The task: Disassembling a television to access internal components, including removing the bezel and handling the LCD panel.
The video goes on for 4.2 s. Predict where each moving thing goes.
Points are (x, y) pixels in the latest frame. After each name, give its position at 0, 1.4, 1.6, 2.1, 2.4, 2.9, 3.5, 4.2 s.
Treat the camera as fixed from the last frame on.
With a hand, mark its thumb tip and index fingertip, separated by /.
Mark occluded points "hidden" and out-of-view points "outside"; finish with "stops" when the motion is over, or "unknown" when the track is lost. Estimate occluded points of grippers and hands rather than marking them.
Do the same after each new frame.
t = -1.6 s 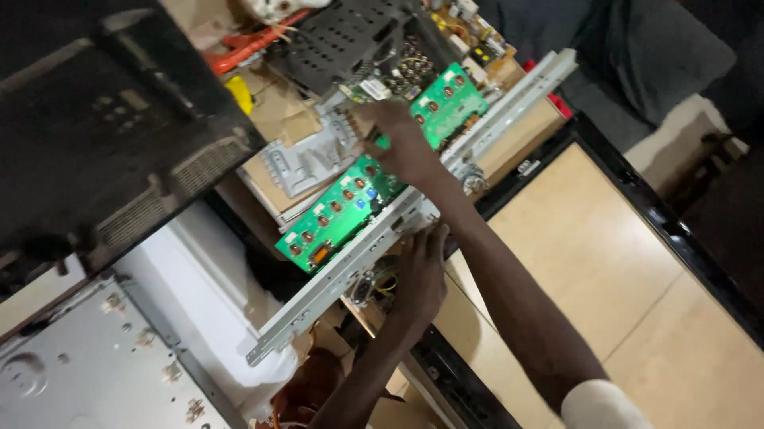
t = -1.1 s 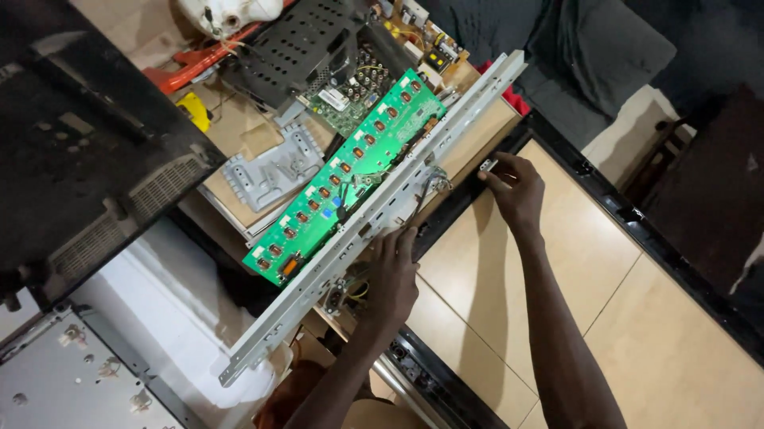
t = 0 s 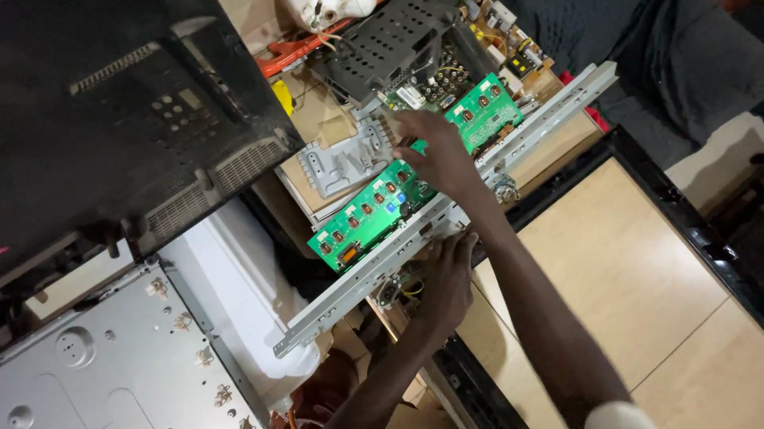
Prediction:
right hand: (395, 156)/(397, 122) outside outside outside outside outside outside outside

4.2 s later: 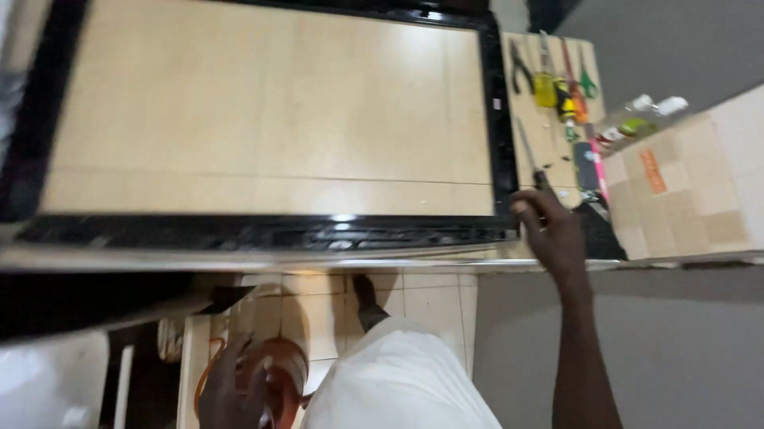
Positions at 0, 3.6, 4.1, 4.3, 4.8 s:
left hand: (262, 361)/(248, 334) outside outside outside outside

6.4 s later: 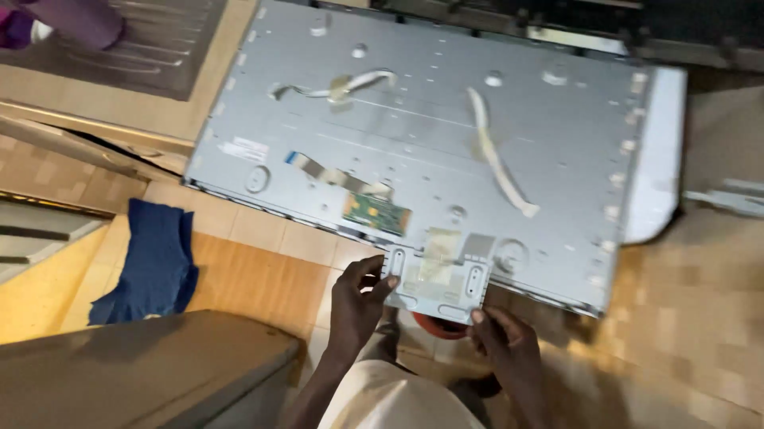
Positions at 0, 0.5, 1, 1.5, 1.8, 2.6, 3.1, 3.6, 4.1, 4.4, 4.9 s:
small silver metal cover plate with tape: (437, 282) (382, 228) (381, 226) (379, 217) (380, 226) (380, 215) (378, 213) (377, 212) (381, 216) stops
left hand: (394, 278)/(389, 260) (344, 224)/(338, 214) (345, 218)/(337, 204) (344, 207)/(334, 191) (343, 216)/(334, 204) (343, 207)/(337, 192) (333, 207)/(336, 192) stops
right hand: (477, 313)/(469, 317) (407, 244)/(413, 260) (401, 242)/(408, 261) (403, 229)/(417, 252) (404, 246)/(415, 263) (404, 227)/(412, 248) (405, 234)/(407, 245) (406, 235)/(410, 247) stops

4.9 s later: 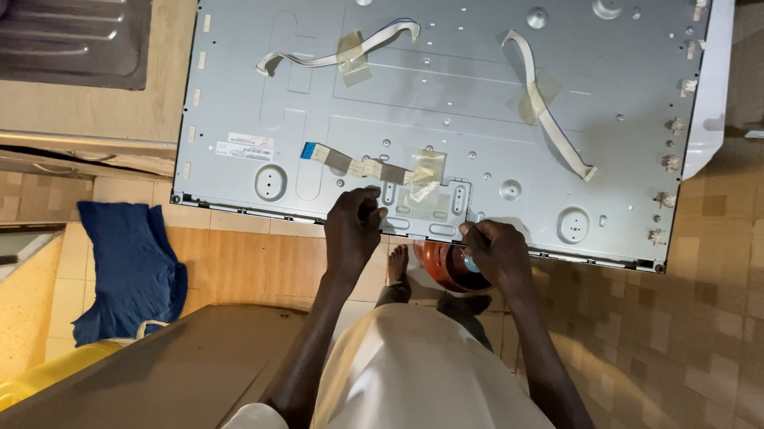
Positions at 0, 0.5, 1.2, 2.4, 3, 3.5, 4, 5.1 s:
left hand: (382, 210)/(378, 194) (383, 210)/(378, 194) (386, 213)/(377, 192) (470, 249)/(472, 232) (668, 397)/(683, 387) outside outside outside
right hand: (471, 231)/(467, 238) (467, 229)/(466, 240) (468, 225)/(467, 241) (545, 287)/(531, 295) outside outside outside outside

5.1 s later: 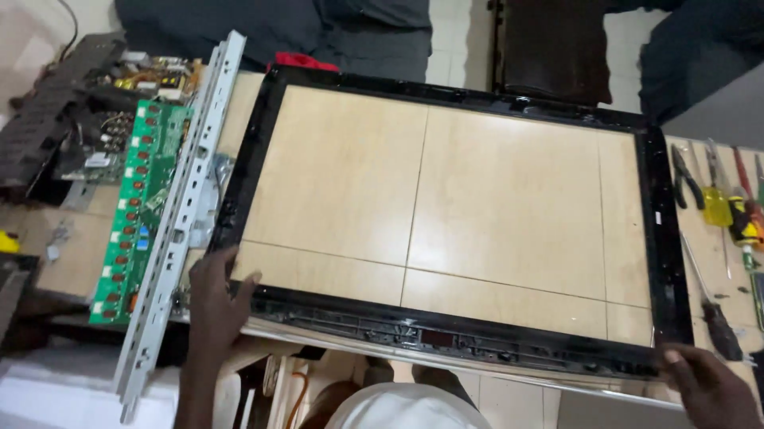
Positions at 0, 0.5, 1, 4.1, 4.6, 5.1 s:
black plastic TV bezel frame: (442, 214) (453, 212) (448, 212) (333, 103) (330, 91) (366, 137)
left hand: (258, 273)/(240, 248) (240, 197)/(226, 182) (240, 189)/(232, 193) unknown

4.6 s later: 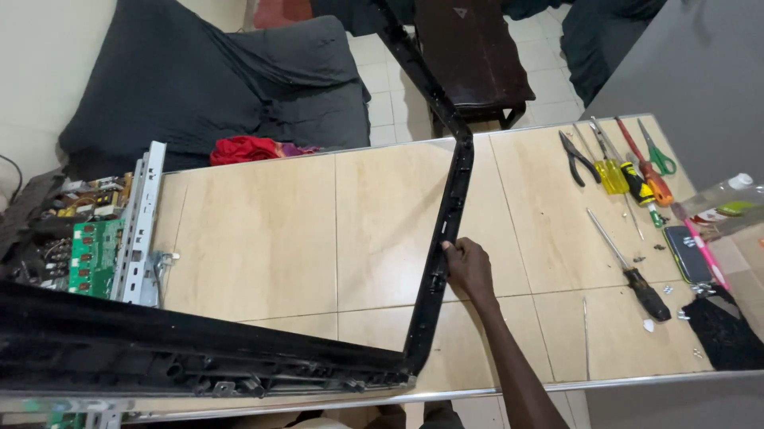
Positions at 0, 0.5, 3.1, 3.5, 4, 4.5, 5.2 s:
black plastic TV bezel frame: (239, 179) (282, 208) (378, 260) (361, 262) stops
right hand: (446, 243)/(451, 251) (519, 229)/(524, 233) (597, 224)/(607, 236) (576, 226)/(593, 230) stops

